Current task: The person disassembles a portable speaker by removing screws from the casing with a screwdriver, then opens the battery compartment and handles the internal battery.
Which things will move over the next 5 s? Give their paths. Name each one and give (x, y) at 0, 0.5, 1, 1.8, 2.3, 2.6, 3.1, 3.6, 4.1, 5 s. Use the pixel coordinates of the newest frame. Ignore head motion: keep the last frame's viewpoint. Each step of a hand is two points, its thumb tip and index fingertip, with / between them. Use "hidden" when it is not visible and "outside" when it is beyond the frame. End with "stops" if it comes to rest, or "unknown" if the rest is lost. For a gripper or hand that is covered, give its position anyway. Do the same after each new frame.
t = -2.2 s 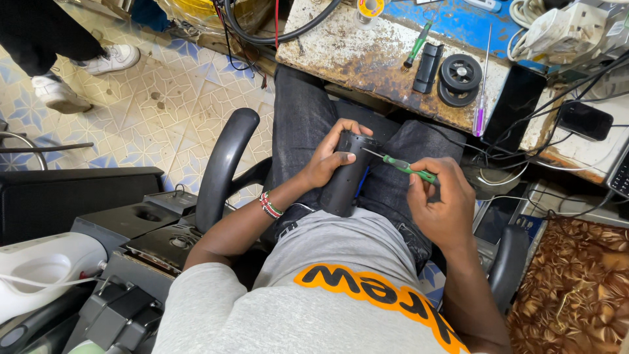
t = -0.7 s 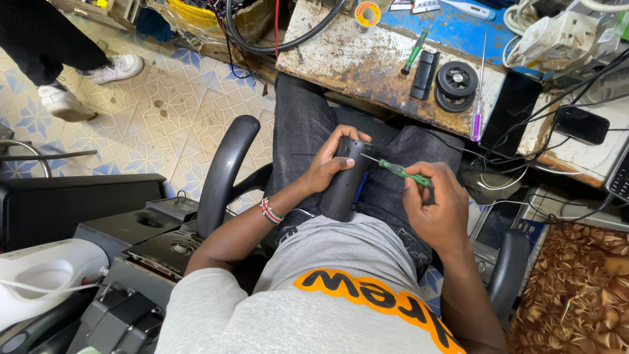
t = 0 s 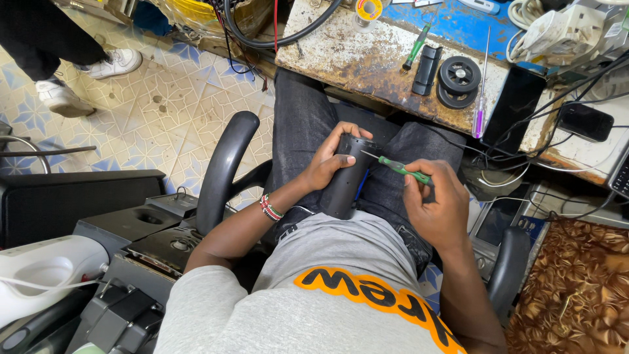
green-handled screwdriver: (397, 167) (398, 168) (396, 166) (400, 179) (385, 193) (381, 192) (382, 192) (381, 189) (378, 186) (377, 183)
left hand: (355, 160)/(360, 138) (357, 160)/(362, 138) (356, 158)/(360, 136) (353, 157)/(358, 135) (353, 152)/(355, 133) (358, 154)/(359, 134) (360, 153)/(360, 133) (366, 154)/(361, 129) stops
right hand: (412, 175)/(408, 168) (410, 173)/(406, 166) (406, 171)/(407, 162) (412, 184)/(411, 178) (398, 196)/(396, 188) (389, 191)/(391, 195) (380, 193)/(387, 198) (385, 192)/(383, 184) (390, 189)/(385, 178) (383, 187)/(380, 178)

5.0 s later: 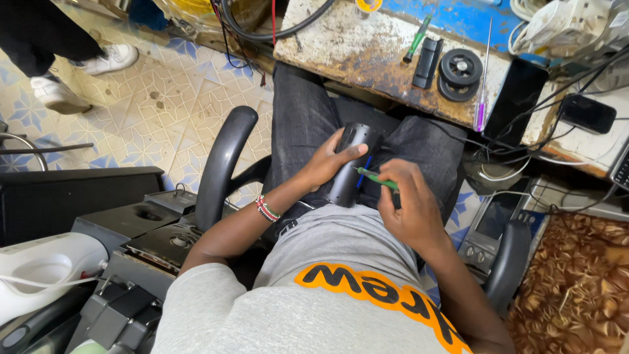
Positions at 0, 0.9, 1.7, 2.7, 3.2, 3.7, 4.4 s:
black cylindrical portable speaker: (351, 165) (366, 150) (369, 153) (345, 128) stops
green-handled screwdriver: (377, 178) (405, 164) (398, 174) (361, 194) (366, 180) (361, 175) (366, 178)
left hand: (368, 146)/(360, 128) (372, 124)/(377, 127) (367, 122)/(384, 130) (355, 108)/(357, 85) (353, 98)/(346, 84) (353, 93)/(344, 81) (360, 98)/(348, 82)
right hand: (383, 181)/(380, 172) (427, 176)/(418, 156) (416, 187)/(419, 169) (365, 200)/(366, 194) (370, 178)/(382, 192) (367, 178)/(363, 175) (367, 180)/(370, 172)

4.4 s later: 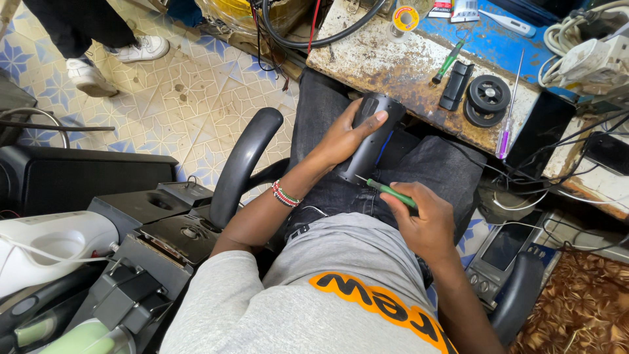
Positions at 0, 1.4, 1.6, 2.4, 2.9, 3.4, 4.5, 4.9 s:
black cylindrical portable speaker: (370, 139) (390, 114) (404, 134) (405, 181) stops
green-handled screwdriver: (386, 191) (523, 110) (511, 107) stops
left hand: (390, 112)/(377, 96) (384, 85)/(393, 86) (412, 121)/(411, 96) (419, 185)/(430, 147) (415, 171)/(421, 144) (411, 175)/(420, 144) (415, 186)/(425, 145) (412, 181)/(421, 143)
right hand: (387, 193)/(391, 185) (496, 130)/(515, 107) (450, 141)/(475, 110) (402, 195)/(424, 156) (402, 183)/(420, 151) (400, 190)/(418, 155) (413, 177)/(423, 144) (427, 162)/(431, 143)

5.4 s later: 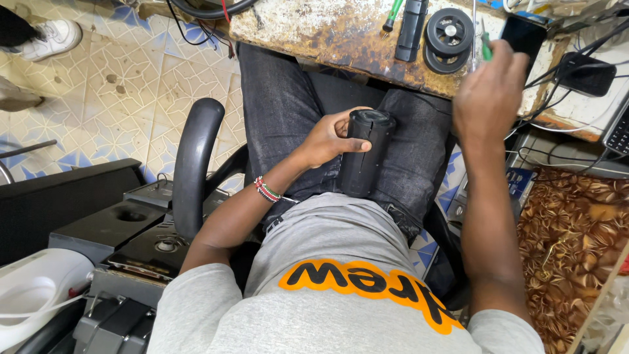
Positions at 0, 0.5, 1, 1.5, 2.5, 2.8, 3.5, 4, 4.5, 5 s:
black cylindrical portable speaker: (364, 153) (361, 153) (364, 155) (364, 155) (363, 155) (363, 154) (362, 153) (359, 86) (348, 37) (338, 27)
green-handled screwdriver: (486, 49) (428, 141) (431, 146) (429, 144) (425, 141) (425, 140) (428, 140) (438, 74) (434, 43) (434, 48)
left hand: (370, 147)/(376, 113) (368, 142)/(369, 109) (378, 149)/(380, 110) (377, 147)/(379, 113) (378, 145)/(377, 113) (377, 145)/(376, 112) (375, 143)/(373, 111) (378, 69)/(370, 55) (374, 19)/(347, 8) (371, 16)/outside
right hand: (486, 63)/(493, 48) (434, 145)/(436, 140) (446, 142)/(435, 143) (428, 149)/(439, 140) (453, 137)/(438, 134) (445, 141)/(442, 129) (441, 146)/(447, 138) (451, 83)/(457, 77) (443, 58)/(450, 50) (446, 61)/(449, 56)

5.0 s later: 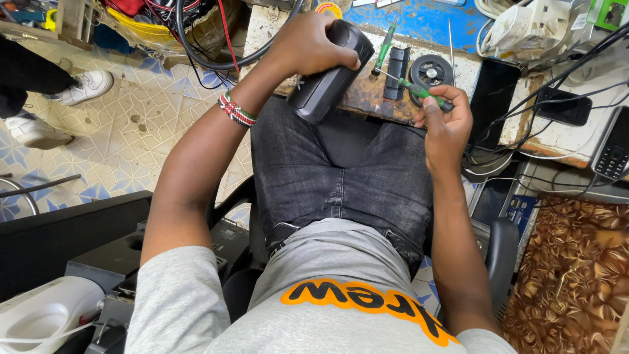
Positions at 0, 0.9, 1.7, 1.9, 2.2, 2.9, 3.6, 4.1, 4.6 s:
black cylindrical portable speaker: (331, 73) (343, 72) (341, 174) (344, 183) (343, 187) (348, 203) (354, 205) (362, 176) (354, 185)
green-handled screwdriver: (414, 88) (424, 64) (478, 90) (470, 85) (468, 91) stops
left hand: (359, 64)/(330, 47) (371, 70)/(348, 50) (343, 159)/(353, 125) (340, 167)/(345, 136) (349, 181)/(344, 140) (363, 216)/(355, 166) (350, 229)/(359, 171) (343, 172)/(375, 181) (326, 173)/(360, 192)
right hand: (428, 98)/(431, 94) (430, 95)/(435, 63) (478, 123)/(481, 101) (469, 108)/(467, 93) (444, 125)/(457, 108) (352, 216)/(362, 166) (355, 227)/(367, 173) (349, 225)/(375, 177) (325, 239)/(349, 196)

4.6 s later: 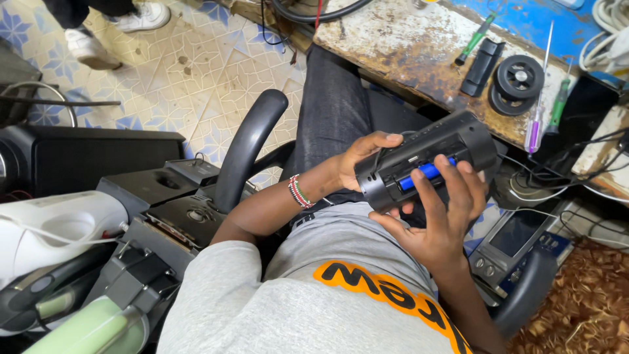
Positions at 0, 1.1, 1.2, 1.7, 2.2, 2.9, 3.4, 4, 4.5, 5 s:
black cylindrical portable speaker: (425, 162) (408, 150) (398, 150) (403, 124) (410, 118) (411, 114) (411, 119) (411, 118) (409, 121) (393, 156)
green-handled screwdriver: (561, 99) (561, 99) (561, 99) (581, 94) (457, 178) (428, 180) (429, 181) (429, 180) (427, 181) (424, 196)
left hand: (398, 143)/(431, 170) (392, 139)/(412, 157) (386, 139)/(412, 156) (384, 112)/(422, 130) (397, 138)/(404, 120) (414, 139)/(410, 106) (417, 142)/(412, 110) (415, 142)/(407, 112) (416, 141)/(407, 112) (400, 160)/(395, 151)
right hand: (374, 212)/(417, 172) (459, 177)/(479, 140) (534, 129)/(546, 113) (579, 103)/(585, 108) (468, 202)/(481, 192) (433, 182)/(440, 176) (427, 183)/(440, 185) (425, 181)/(439, 174) (427, 184)/(436, 179) (430, 201)/(430, 188)

